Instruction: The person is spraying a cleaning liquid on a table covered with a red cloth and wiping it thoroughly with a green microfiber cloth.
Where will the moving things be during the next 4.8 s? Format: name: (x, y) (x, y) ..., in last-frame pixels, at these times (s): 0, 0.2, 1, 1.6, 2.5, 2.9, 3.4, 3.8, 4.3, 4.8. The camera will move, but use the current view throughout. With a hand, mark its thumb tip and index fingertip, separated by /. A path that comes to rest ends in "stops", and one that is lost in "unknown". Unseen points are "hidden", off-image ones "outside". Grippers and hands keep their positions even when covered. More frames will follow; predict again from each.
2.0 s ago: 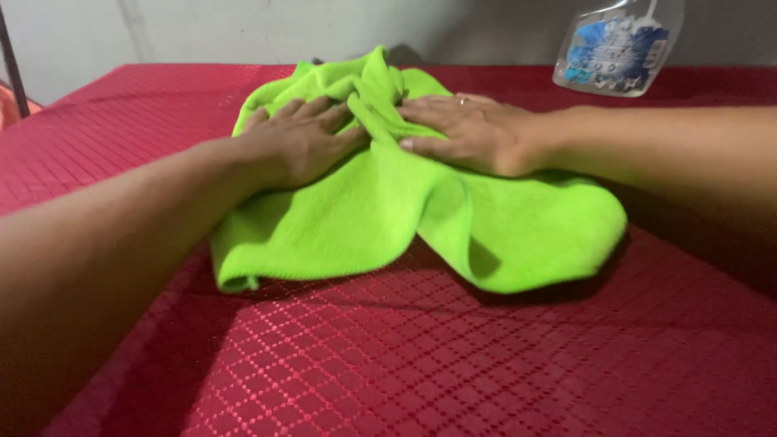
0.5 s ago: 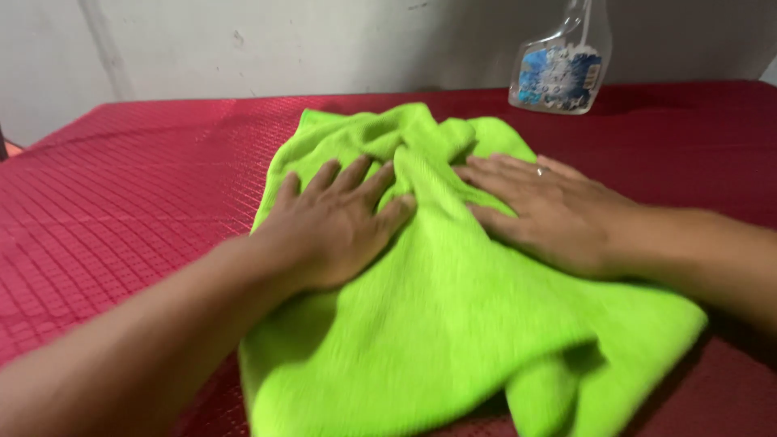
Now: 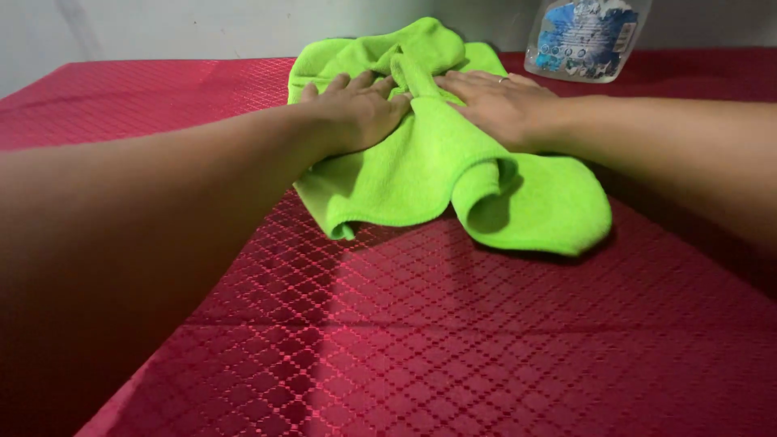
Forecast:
green microfiber cloth: (425, 140) (426, 127) (487, 237) (448, 141) (486, 231) (519, 176) (534, 138) (520, 211) (481, 237) (445, 137)
left hand: (408, 98)/(390, 72) (411, 98)/(396, 70) (443, 190)/(414, 152) (426, 97)/(404, 69) (434, 168)/(418, 127) (472, 127)/(454, 97) (469, 91)/(452, 63) (457, 157)/(442, 130) (430, 171)/(411, 134) (418, 99)/(400, 73)
right hand: (447, 114)/(440, 77) (443, 110)/(443, 76) (582, 199)/(603, 165) (472, 98)/(480, 77) (596, 181)/(602, 145) (611, 132)/(640, 99) (600, 101)/(629, 74) (607, 159)/(628, 128) (547, 185)/(547, 142) (466, 110)/(469, 75)

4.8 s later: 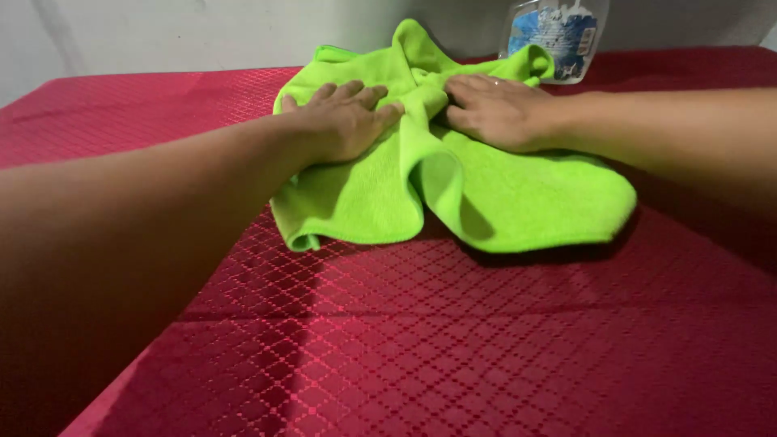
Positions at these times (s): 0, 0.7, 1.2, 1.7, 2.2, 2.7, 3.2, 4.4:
green microfiber cloth: (431, 143) (448, 224) (444, 252) (410, 151) (403, 166) (421, 246) (378, 153) (408, 236)
left hand: (402, 107)/(381, 82) (411, 184)/(392, 147) (403, 209)/(391, 160) (395, 134)/(383, 94) (375, 123)/(343, 106) (358, 222)/(356, 183) (323, 121)/(296, 97) (335, 227)/(354, 186)
right hand: (450, 115)/(449, 80) (497, 175)/(494, 135) (502, 199)/(487, 153) (428, 113)/(419, 79) (424, 126)/(436, 100) (487, 192)/(466, 150) (424, 118)/(419, 92) (485, 180)/(458, 140)

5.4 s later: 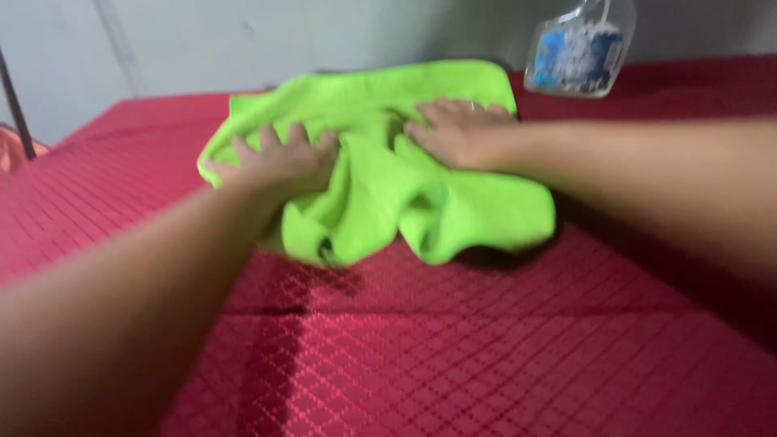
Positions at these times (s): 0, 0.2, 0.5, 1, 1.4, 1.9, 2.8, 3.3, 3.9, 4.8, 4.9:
green microfiber cloth: (376, 160) (393, 205) (416, 251) (396, 227) (367, 165) (377, 189) (419, 256) (391, 164) (414, 234) (423, 184) (416, 172)
left hand: (332, 138)/(299, 121) (344, 169)/(305, 149) (362, 224)/(332, 175) (359, 196)/(352, 149) (333, 156)/(344, 125) (345, 155)/(301, 142) (407, 190)/(388, 152) (372, 133)/(342, 106) (373, 212)/(336, 173) (396, 148)/(376, 113) (390, 140)/(369, 109)
right hand: (408, 130)/(422, 104) (419, 161)/(430, 131) (470, 210)/(457, 167) (432, 186)/(408, 143) (394, 135)/(386, 100) (411, 155)/(425, 125) (440, 198)/(423, 168) (406, 133)/(418, 100) (447, 192)/(453, 155) (443, 147)/(428, 105) (434, 138)/(430, 99)

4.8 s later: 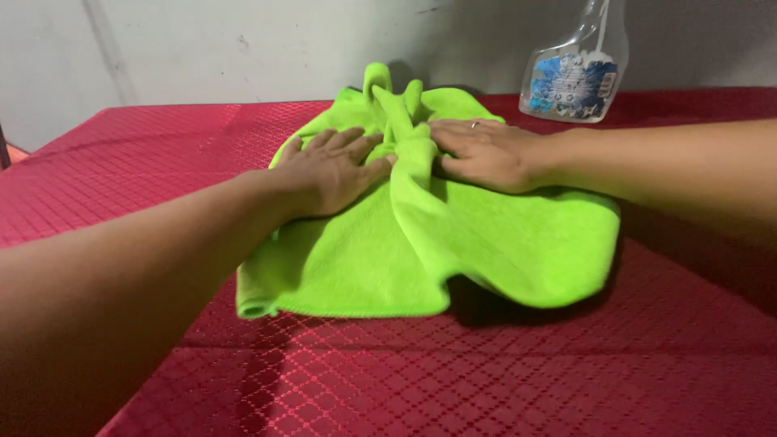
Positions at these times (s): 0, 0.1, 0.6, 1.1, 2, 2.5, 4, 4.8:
green microfiber cloth: (419, 197) (413, 185) (407, 223) (404, 267) (375, 185) (414, 264) (442, 263) (515, 217)
left hand: (394, 161)/(377, 128) (389, 153)/(370, 124) (370, 176)/(333, 152) (353, 249)/(367, 208) (337, 148)/(304, 131) (369, 226)/(331, 186) (398, 205)/(361, 173) (462, 171)/(432, 137)
right hand: (439, 163)/(426, 122) (431, 153)/(428, 116) (437, 178)/(452, 146) (441, 222)/(426, 176) (408, 151)/(424, 126) (465, 220)/(467, 178) (497, 216)/(509, 177) (590, 170)/(618, 143)

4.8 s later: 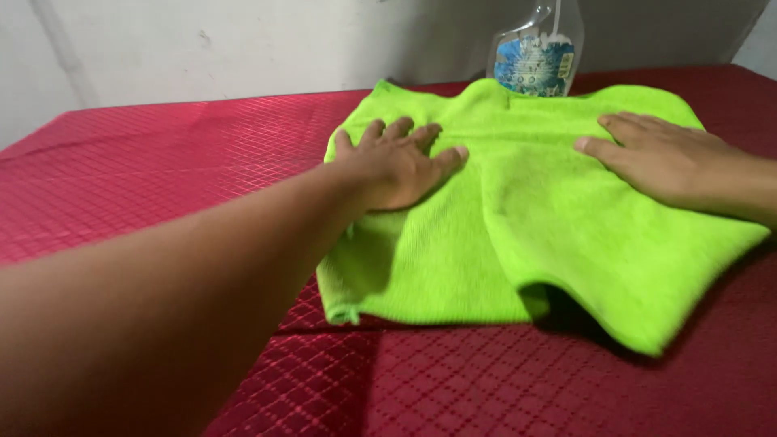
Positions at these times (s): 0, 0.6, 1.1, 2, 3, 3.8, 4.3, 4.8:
green microfiber cloth: (516, 194) (522, 202) (502, 278) (446, 158) (521, 246) (520, 215) (482, 281) (441, 184)
left hand: (468, 150)/(434, 119) (472, 158)/(438, 129) (448, 240)/(419, 188) (426, 117)/(402, 91) (461, 177)/(430, 147) (451, 157)/(424, 131) (446, 254)/(425, 194) (422, 142)/(387, 112)
right hand: (587, 146)/(611, 119) (587, 151)/(611, 126) (602, 239)/(599, 189) (439, 118)/(439, 94) (602, 173)/(619, 146) (593, 158)/(605, 130) (534, 245)/(512, 189) (449, 140)/(438, 109)

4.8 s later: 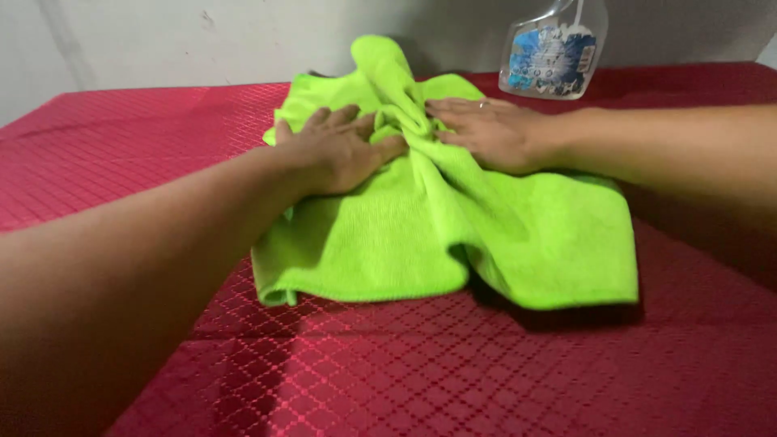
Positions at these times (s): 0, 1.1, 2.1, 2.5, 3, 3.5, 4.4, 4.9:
green microfiber cloth: (431, 182) (427, 280) (383, 175) (395, 232) (405, 274) (380, 197) (393, 261) (385, 249)
left hand: (411, 139)/(377, 108) (360, 271)/(352, 205) (359, 165)/(337, 125) (344, 183)/(306, 152) (360, 237)/(337, 179) (345, 156)/(318, 119) (353, 224)/(328, 179) (354, 203)/(341, 153)
right hand: (440, 137)/(430, 106) (517, 248)/(484, 191) (411, 131)/(433, 104) (429, 165)/(443, 134) (433, 212)/(415, 160) (393, 146)/(386, 105) (420, 186)/(432, 150) (423, 203)/(394, 148)

